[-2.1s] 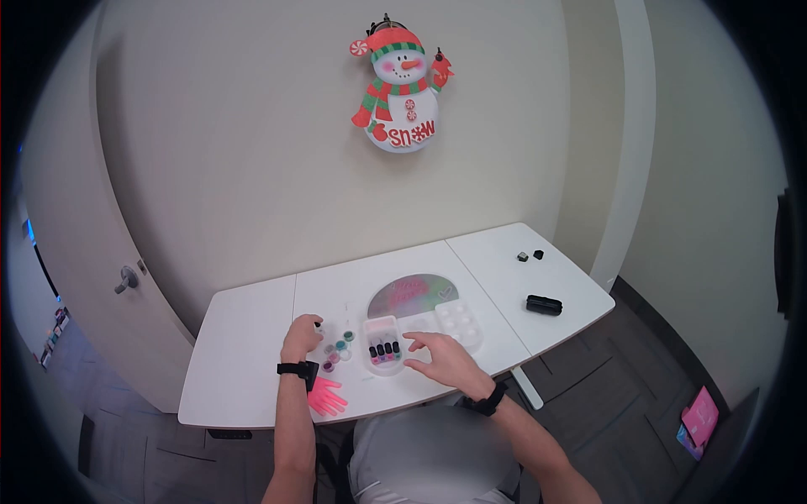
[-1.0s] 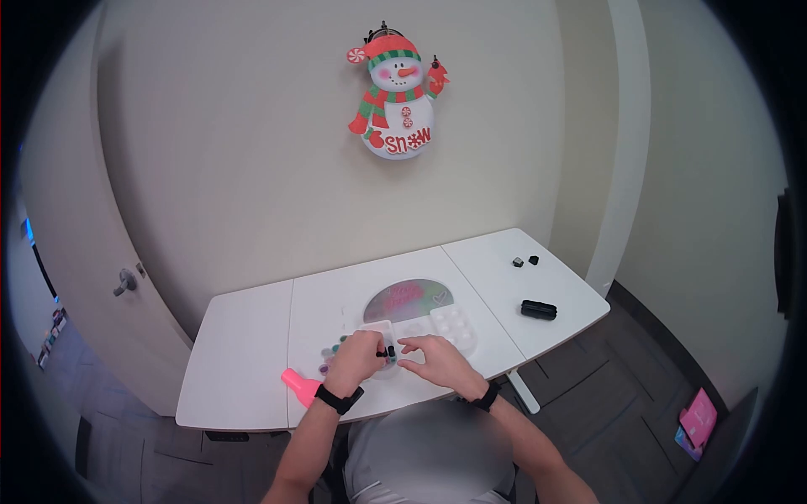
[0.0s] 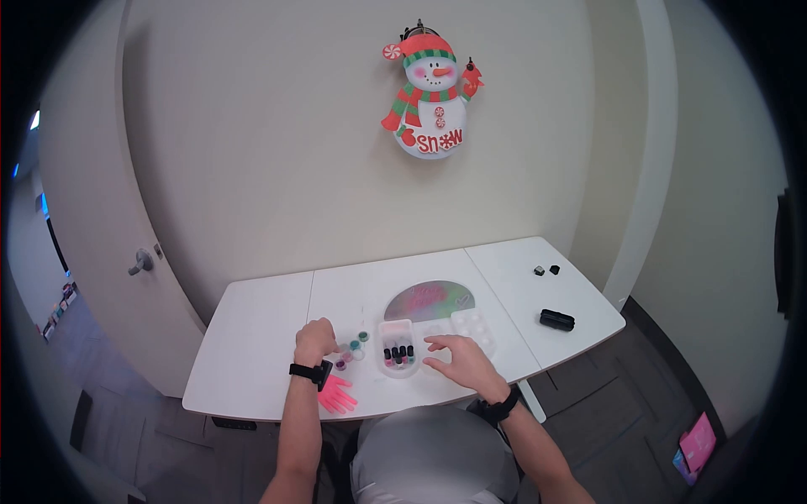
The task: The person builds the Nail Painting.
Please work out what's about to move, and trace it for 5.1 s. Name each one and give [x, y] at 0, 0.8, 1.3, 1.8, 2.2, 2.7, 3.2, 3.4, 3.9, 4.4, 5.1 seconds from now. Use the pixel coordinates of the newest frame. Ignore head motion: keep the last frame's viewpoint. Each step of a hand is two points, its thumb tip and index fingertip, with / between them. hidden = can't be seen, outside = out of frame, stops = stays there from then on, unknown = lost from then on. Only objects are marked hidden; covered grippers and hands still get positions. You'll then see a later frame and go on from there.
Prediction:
nail kit tray with holographic back: [432, 328] [432, 328] [425, 330] [415, 330] stops
purple glitter pot: [340, 365] [341, 366] [392, 349] [443, 330] stops
pink glitter pot: [347, 357] [347, 357] [347, 357] [347, 357] [347, 357] [347, 357] [383, 350] [397, 347] [434, 339] [442, 344] [443, 343]
left hand: [337, 349]/[329, 339] [340, 369]/[323, 351] [341, 357]/[327, 344] [440, 331]/[436, 323] [443, 334]/[445, 331] [445, 348]/[452, 330] [340, 342]/[335, 335] [336, 359]/[329, 348] [440, 343]/[437, 334] [443, 360]/[443, 343] [338, 344]/[338, 333]
right hand: [427, 358]/[428, 337] [436, 378]/[442, 355] [421, 387]/[423, 357] [462, 351]/[454, 348] [460, 351]/[456, 324] [460, 353]/[456, 329] [446, 351]/[452, 325] [445, 352]/[452, 326] [441, 369]/[458, 322] stops

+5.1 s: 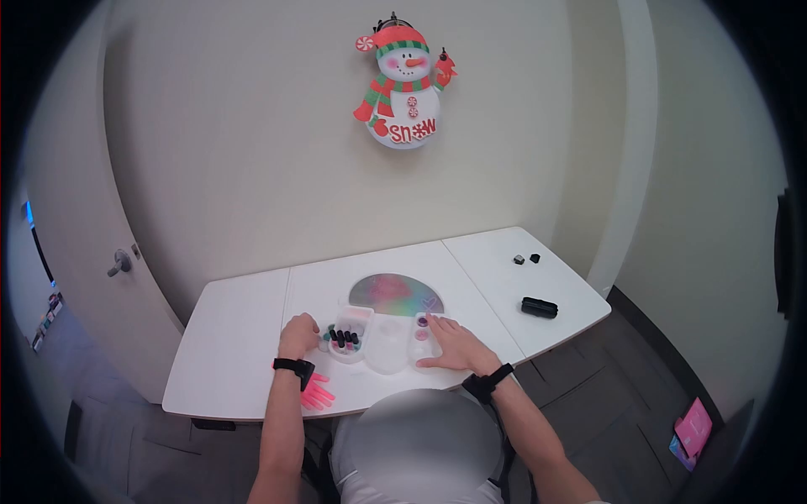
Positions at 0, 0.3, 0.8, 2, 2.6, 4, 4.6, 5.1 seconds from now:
silver glitter pot: [318, 338] [316, 321] [420, 348] [413, 340] stops
white glitter pot: [324, 345] [324, 345] [324, 345] hidden [393, 341] [430, 338] stops
left hand: [313, 339]/[314, 328] [313, 323]/[310, 317] [416, 349]/[416, 339] [316, 337]/[311, 330] [391, 346]/[393, 332] [416, 382]/[420, 373] [387, 389]/[387, 383] [371, 369]/[369, 366]
right hand: [419, 362]/[432, 312] [419, 360]/[431, 311] [426, 377]/[426, 317] [423, 373]/[431, 316] [444, 368]/[432, 311] [442, 363]/[439, 320] [429, 361]/[434, 316] [427, 358]/[428, 316]

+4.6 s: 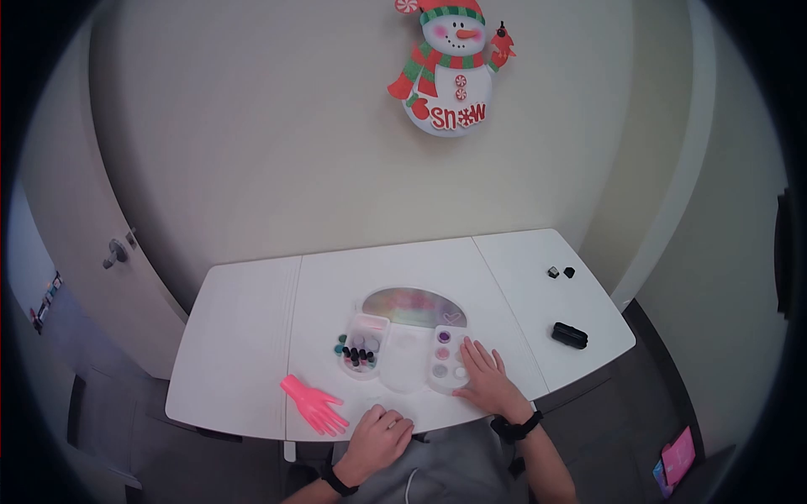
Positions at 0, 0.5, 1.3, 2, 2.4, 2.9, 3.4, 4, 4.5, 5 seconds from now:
teal glitter pot: [338, 348] [338, 348] [336, 350] [456, 351] [460, 355] stops
dark green glitter pot: [343, 338] [343, 338] [343, 338] [343, 338] [343, 338] hidden hidden [455, 334] [460, 340] [462, 330]
left hand: [410, 427]/[411, 422] [395, 410]/[394, 406] [333, 349]/[328, 339] [456, 354]/[454, 340] [454, 356]/[454, 350] [348, 333]/[350, 316] [328, 333]/[326, 324] [456, 343]/[456, 332] [453, 342]/[450, 340] [414, 378]/[420, 369]
right hand: [454, 392]/[466, 343] [453, 389]/[459, 345] [460, 390]/[464, 351] [464, 383]/[473, 344] [461, 374]/[463, 344] [462, 376]/[470, 342] [457, 383]/[443, 358] [460, 390]/[441, 361] [458, 391]/[442, 363] [452, 391]/[449, 363]

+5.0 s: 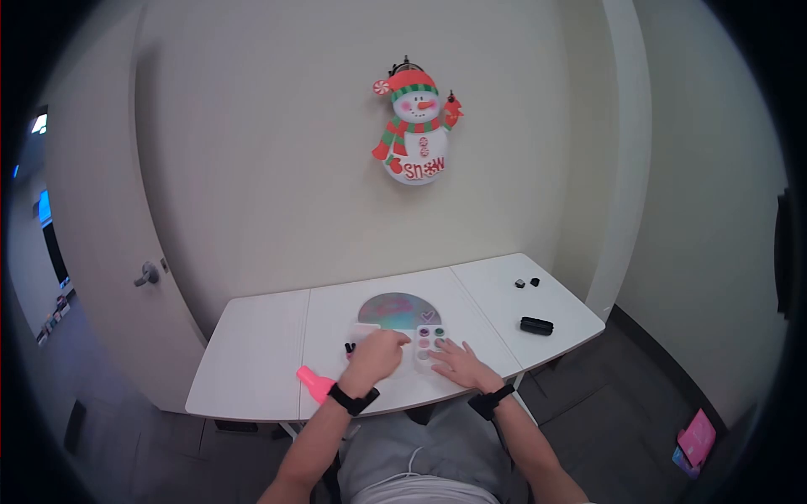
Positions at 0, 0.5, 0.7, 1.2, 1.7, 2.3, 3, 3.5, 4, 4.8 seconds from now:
pink practice hand: [317, 384] [327, 389] [338, 378] [403, 335] stops
left hand: [399, 343]/[404, 339] [310, 380]/[303, 373] [324, 366]/[322, 360] [394, 319]/[391, 299] [399, 332]/[399, 325] [404, 338]/[406, 333] [404, 345]/[402, 327] [429, 450]/[428, 446] [435, 460]/[441, 454] [438, 457]/[445, 448]
right hand: [436, 370]/[431, 350] [407, 393]/[398, 378] [409, 380]/[401, 365] [398, 346]/[409, 326] [403, 339]/[409, 324] [407, 341]/[413, 333] [411, 342]/[415, 329] [420, 445]/[413, 412] [409, 462]/[408, 448] [411, 461]/[413, 448]

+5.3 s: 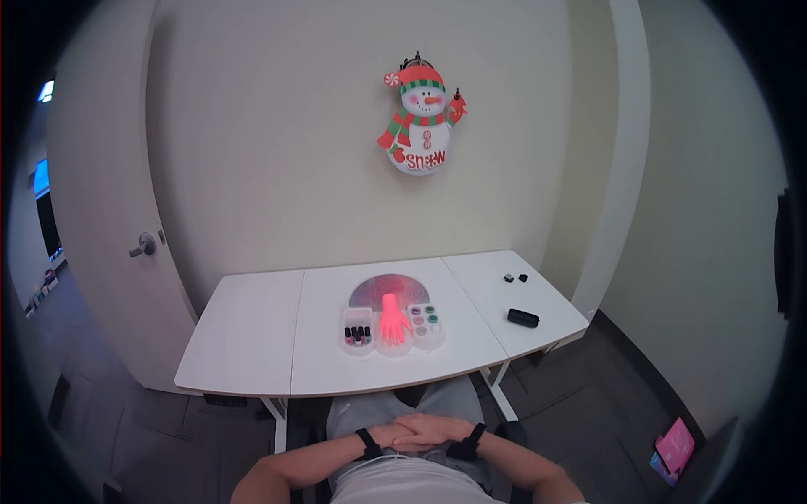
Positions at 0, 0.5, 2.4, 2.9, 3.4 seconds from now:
right hand: [396, 440]/[397, 426] [396, 441]/[398, 431] [407, 458]/[393, 436] [406, 451]/[396, 418] [410, 451]/[389, 418]

